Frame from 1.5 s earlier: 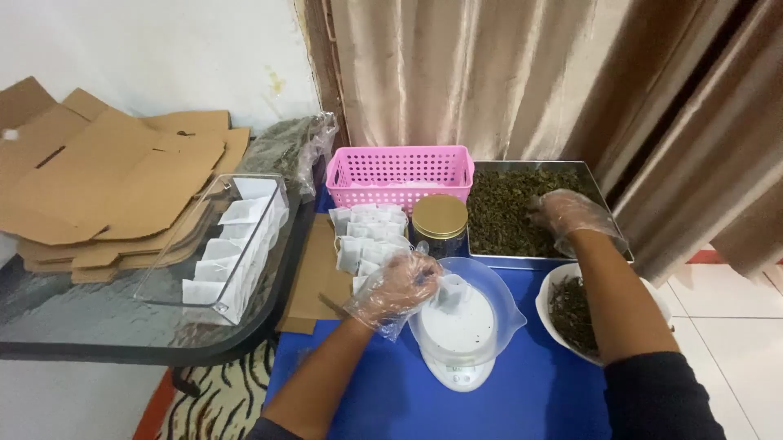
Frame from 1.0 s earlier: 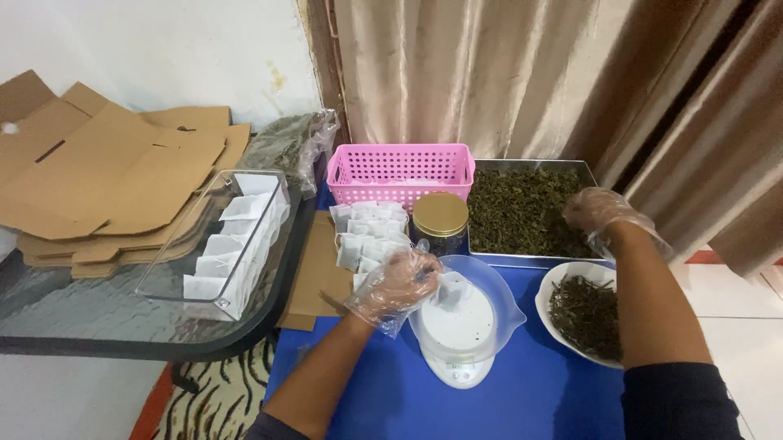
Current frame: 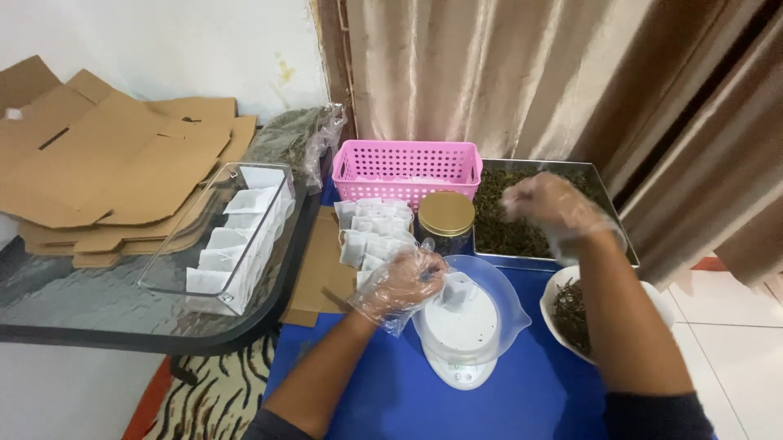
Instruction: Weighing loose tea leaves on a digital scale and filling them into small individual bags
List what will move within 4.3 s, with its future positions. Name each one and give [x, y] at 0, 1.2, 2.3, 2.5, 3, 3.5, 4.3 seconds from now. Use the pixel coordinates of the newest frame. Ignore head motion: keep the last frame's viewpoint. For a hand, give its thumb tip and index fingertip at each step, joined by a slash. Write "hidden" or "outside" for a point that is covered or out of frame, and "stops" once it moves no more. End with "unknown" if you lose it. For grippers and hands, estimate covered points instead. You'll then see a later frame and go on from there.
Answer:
right hand: [504, 215]/[502, 208] [470, 295]/[467, 290] [452, 285]/[452, 280] [453, 281]/[450, 280] [550, 204]/[545, 204] [578, 232]/[569, 226] [548, 194]/[557, 199]

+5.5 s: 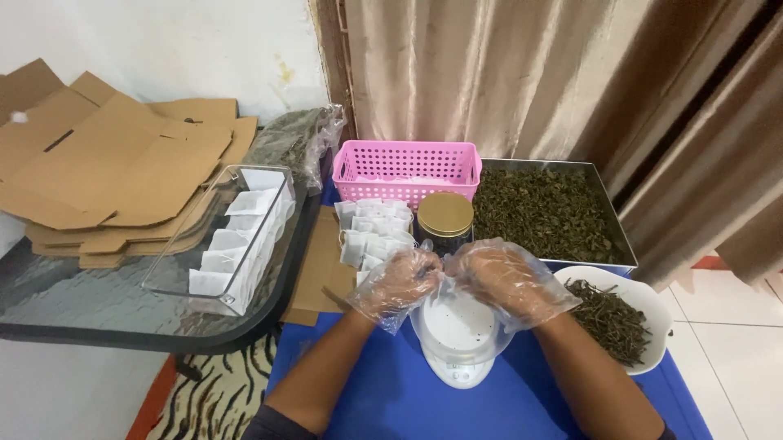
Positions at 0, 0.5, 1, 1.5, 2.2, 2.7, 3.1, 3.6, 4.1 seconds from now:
white tea bag: [447, 288] [446, 289] [447, 288] [463, 300] [453, 310] stops
left hand: [436, 279]/[442, 276] [435, 276]/[440, 273] [435, 275]/[440, 273] [437, 263]/[444, 263] stops
right hand: [454, 267]/[455, 266] [453, 262]/[453, 259] [454, 263]/[455, 258] [470, 266]/[472, 259] [479, 267]/[476, 266] [467, 263]/[475, 269] [468, 276]/[481, 281] [459, 285]/[468, 286] [456, 291]/[462, 288]

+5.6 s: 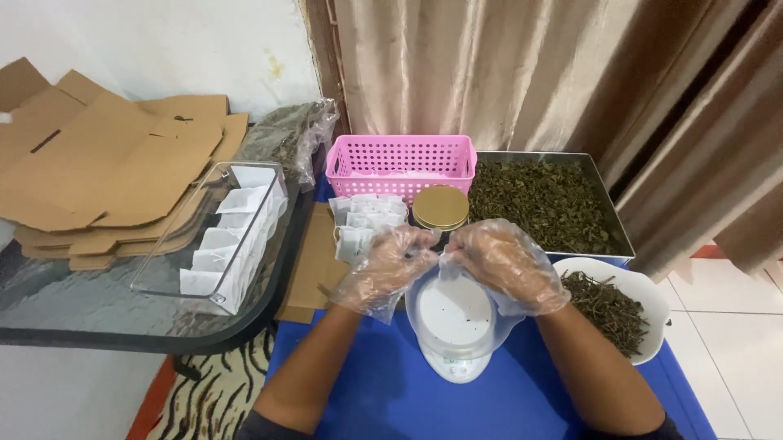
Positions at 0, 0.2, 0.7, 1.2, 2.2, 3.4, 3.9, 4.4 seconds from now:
white tea bag: [448, 268] [441, 267] [355, 220] hidden hidden hidden hidden hidden
left hand: [433, 256]/[434, 244] [442, 272]/[444, 253] [367, 226]/[367, 218] [325, 225]/[325, 234] [417, 240]/[416, 228] [409, 245]/[415, 241] [390, 250]/[397, 244] [411, 257]/[414, 253]
right hand: [451, 268]/[454, 273] [445, 266]/[441, 268] [455, 233]/[451, 227] [452, 238]/[441, 232] [480, 226]/[479, 221] [429, 162]/[435, 163] [430, 171]/[436, 167] [444, 145]/[445, 143]

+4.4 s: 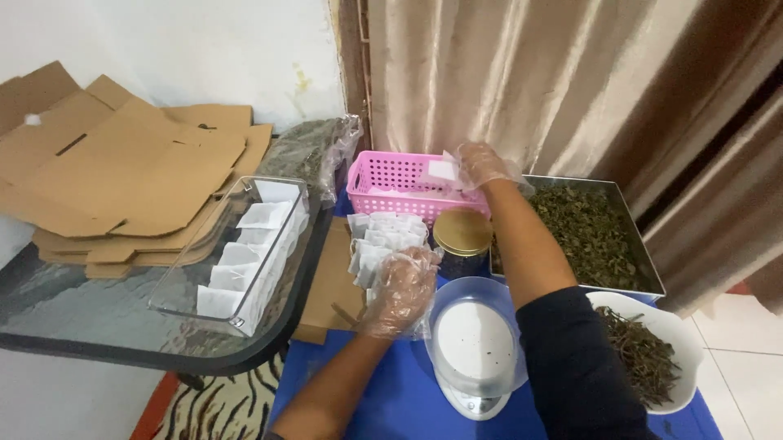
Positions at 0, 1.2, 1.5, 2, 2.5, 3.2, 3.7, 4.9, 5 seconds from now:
stack of empty white tea bags: [442, 174] [453, 234] [458, 233] [449, 235] [449, 236] [461, 235] stops
left hand: [426, 280]/[430, 276] [430, 274]/[430, 254] [434, 275]/[437, 249] [430, 274]/[432, 252] [419, 275]/[419, 266] [415, 273]/[418, 260] [432, 275]/[440, 257] [442, 289]/[441, 282] [443, 290]/[445, 283]
right hand: [464, 167]/[464, 165] [488, 209]/[472, 206] [491, 221]/[487, 217] [477, 244]/[475, 244] [473, 248]/[480, 244] [497, 264]/[500, 229] [492, 224]/[495, 222] [475, 287]/[470, 284] [476, 288]/[473, 285]

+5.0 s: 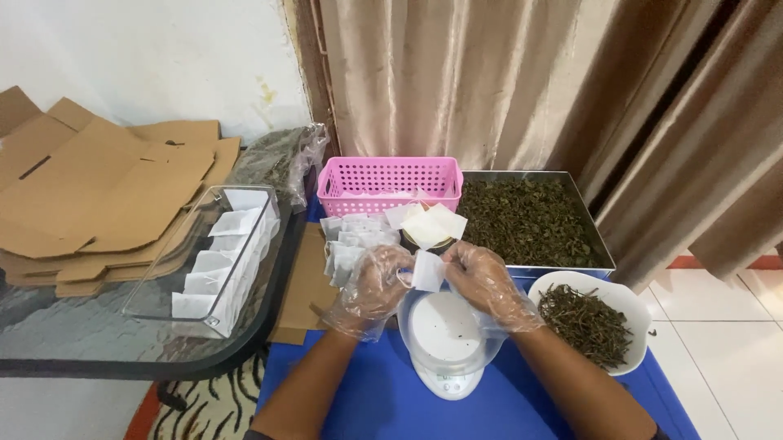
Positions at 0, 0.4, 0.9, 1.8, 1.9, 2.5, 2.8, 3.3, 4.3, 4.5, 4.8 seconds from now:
white tea bag: [427, 270] [427, 268] [430, 281] [428, 283] [428, 283] [423, 291] [423, 294] [426, 288] stops
left hand: [412, 274]/[415, 269] [420, 279]/[415, 272] [418, 279]/[411, 281] [416, 279]/[413, 274] [417, 279]/[415, 274] [406, 273]/[419, 264] [415, 276]/[421, 267] [417, 276]/[421, 274] [420, 291]/[424, 286] stops
right hand: [445, 270]/[442, 269] [449, 274]/[446, 273] [440, 279]/[442, 273] [432, 285]/[431, 277] [433, 282]/[430, 275] [428, 294]/[427, 294] [443, 305]/[431, 294] [437, 298]/[433, 291] [461, 287]/[448, 286] [525, 243]/[518, 241] [536, 260]/[537, 250]

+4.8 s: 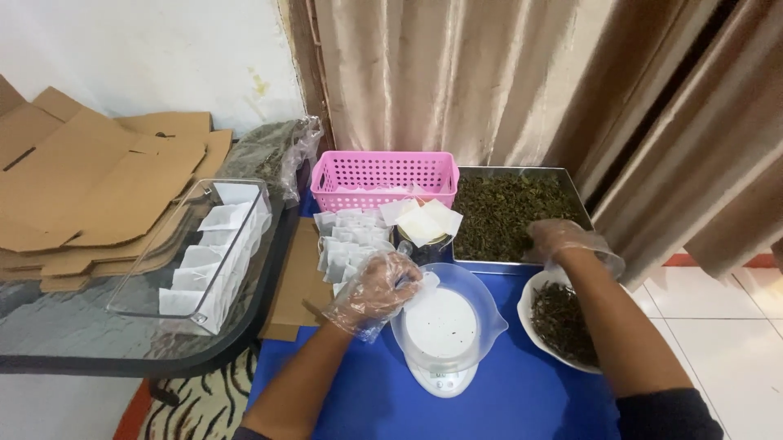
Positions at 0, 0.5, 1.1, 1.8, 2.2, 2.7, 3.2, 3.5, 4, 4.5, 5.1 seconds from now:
right hand: [532, 256]/[533, 246] [511, 236]/[515, 233] [515, 226]/[512, 220] [474, 222]/[469, 222] [500, 223]/[498, 222] [446, 270]/[440, 271] [435, 293]/[430, 283] [441, 294]/[435, 284] [427, 295]/[426, 286] [436, 298]/[438, 292] [429, 287]/[432, 285]

